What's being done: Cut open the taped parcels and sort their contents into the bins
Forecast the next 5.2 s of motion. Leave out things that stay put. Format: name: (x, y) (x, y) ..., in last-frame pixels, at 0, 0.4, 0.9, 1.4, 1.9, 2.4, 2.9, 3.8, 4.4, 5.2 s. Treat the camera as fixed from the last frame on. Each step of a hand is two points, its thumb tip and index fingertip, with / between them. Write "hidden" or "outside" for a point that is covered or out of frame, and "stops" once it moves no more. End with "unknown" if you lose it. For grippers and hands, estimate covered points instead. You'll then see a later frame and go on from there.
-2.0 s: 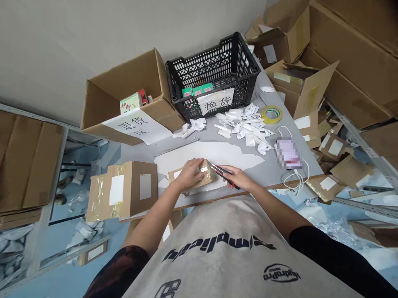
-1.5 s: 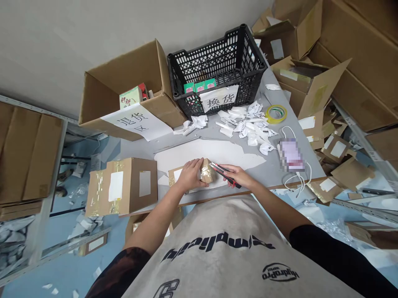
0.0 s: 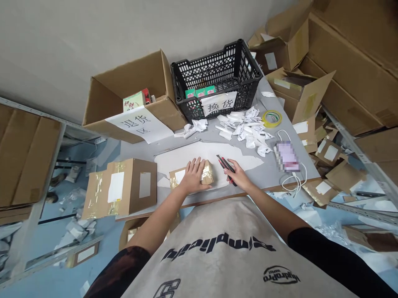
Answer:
small taped cardboard parcel: (191, 177) (190, 177) (198, 157) (197, 165) (193, 167) stops
red and black utility knife: (227, 171) (213, 156) (224, 168) (225, 158) (232, 175) (226, 172) (226, 172) (223, 172) (224, 175) (229, 176)
left hand: (211, 187)/(205, 160) (205, 190)/(212, 171) (189, 175)/(192, 165) (202, 180)/(206, 153) (205, 178)/(206, 154) stops
right hand: (224, 170)/(225, 160) (205, 161)/(211, 152) (218, 168)/(221, 170) (220, 157)/(223, 157) (228, 171)/(225, 164) (223, 168)/(221, 160) (223, 167)/(221, 159) (221, 168)/(221, 160) (220, 169)/(220, 161) (223, 171)/(220, 164)

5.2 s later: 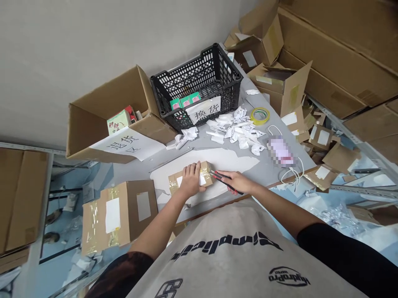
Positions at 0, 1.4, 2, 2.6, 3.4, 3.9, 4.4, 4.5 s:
red and black utility knife: (227, 183) (222, 179) (225, 187) (221, 182) (221, 188) (218, 165) (213, 172) (212, 173)
left hand: (204, 188)/(201, 162) (206, 188)/(200, 162) (205, 187)/(200, 162) (206, 187)/(200, 163) (205, 186)/(201, 164) (205, 182)/(200, 165) (178, 184)/(166, 177) (175, 185)/(171, 178)
right hand: (220, 180)/(216, 171) (218, 175)/(216, 167) (222, 181)/(221, 172) (218, 179)/(217, 168) (215, 184)/(214, 173) (214, 174)/(219, 159) unknown

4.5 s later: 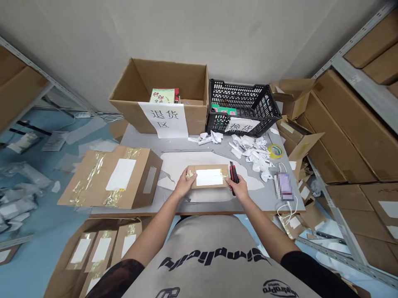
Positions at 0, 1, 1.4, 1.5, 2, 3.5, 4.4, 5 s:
red and black utility knife: (233, 177) (232, 180) (232, 181) (232, 179) (235, 178) (204, 175) (226, 176) (233, 178)
left hand: (195, 173)/(189, 165) (196, 188)/(195, 177) (195, 189)/(195, 175) (196, 190)/(196, 174) (203, 179)/(206, 172) (194, 181)/(192, 165) (194, 181)/(192, 166) (205, 188)/(207, 178)
right hand: (226, 178)/(231, 177) (225, 181)/(231, 180) (226, 182)/(231, 181) (224, 182)/(230, 180) (229, 182)/(233, 180) (209, 177)/(197, 172) (231, 178)/(219, 176) (236, 180)/(226, 176)

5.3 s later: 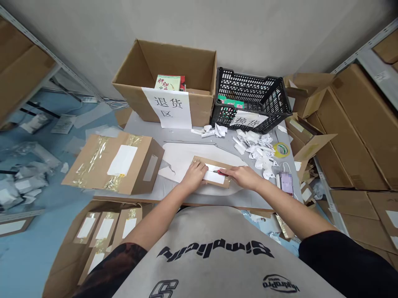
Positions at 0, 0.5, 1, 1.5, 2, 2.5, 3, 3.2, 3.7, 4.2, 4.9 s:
small taped cardboard parcel: (211, 172) (210, 171) (210, 171) (211, 170) (211, 171) (213, 172) (211, 173) (211, 172) (210, 171) (211, 171) (215, 165)
red and black utility knife: (225, 174) (219, 171) (217, 170) (235, 172) (242, 176) (249, 178) (248, 182) stops
left hand: (206, 182)/(208, 172) (202, 176)/(202, 170) (203, 177)/(202, 171) (205, 179)/(202, 171) (204, 178)/(202, 170) (205, 178)/(203, 169) (206, 180)/(202, 172) (204, 184)/(204, 173) (201, 176)/(197, 159) (198, 166)/(194, 158) (203, 178)/(196, 166)
right hand: (230, 176)/(219, 171) (225, 174)/(214, 168) (223, 173)/(211, 168) (241, 173)/(227, 171) (252, 178)/(236, 174) (250, 185)/(245, 174) (223, 185)/(221, 173) (224, 184)/(221, 175) (223, 178)/(223, 165) (229, 169)/(230, 161) (230, 175)/(233, 168)

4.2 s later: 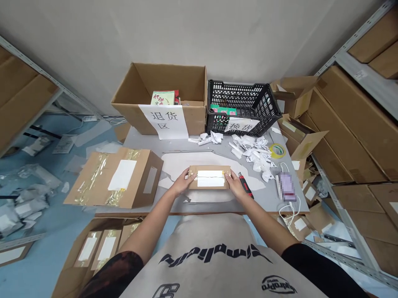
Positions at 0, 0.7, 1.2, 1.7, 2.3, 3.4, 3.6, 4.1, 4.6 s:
red and black utility knife: (246, 185) (246, 185) (246, 185) (246, 183) (217, 182) (210, 181) (214, 181) (235, 182) (264, 178)
left hand: (196, 174)/(192, 166) (202, 186)/(195, 174) (201, 198)/(196, 177) (208, 185)/(205, 170) (207, 187)/(204, 176) (201, 184)/(203, 178) stops
right hand: (226, 174)/(228, 166) (228, 180)/(231, 173) (230, 194)/(229, 188) (245, 187)/(245, 183) (219, 185)/(214, 180) (223, 183)/(219, 180) (228, 183)/(223, 180) (243, 185)/(236, 181) (267, 183)/(262, 181)

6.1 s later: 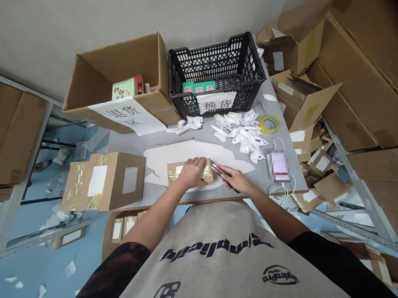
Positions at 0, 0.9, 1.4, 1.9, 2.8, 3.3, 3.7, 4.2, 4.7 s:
red and black utility knife: (226, 178) (227, 178) (228, 179) (227, 182) (224, 179) (210, 174) (206, 172) (214, 171) (227, 171)
left hand: (205, 185)/(208, 159) (206, 185)/(206, 158) (205, 184)/(206, 158) (208, 184)/(206, 157) (200, 181)/(199, 172) (196, 185)/(198, 176) (189, 185)/(194, 177) (187, 185)/(194, 178) (194, 186)/(193, 173)
right hand: (222, 175)/(218, 165) (222, 175)/(217, 166) (224, 178)/(218, 168) (223, 180)/(219, 170) (223, 182)/(221, 170) (217, 177)/(203, 171) (213, 174)/(200, 171) (222, 174)/(207, 170) (232, 176)/(223, 166)

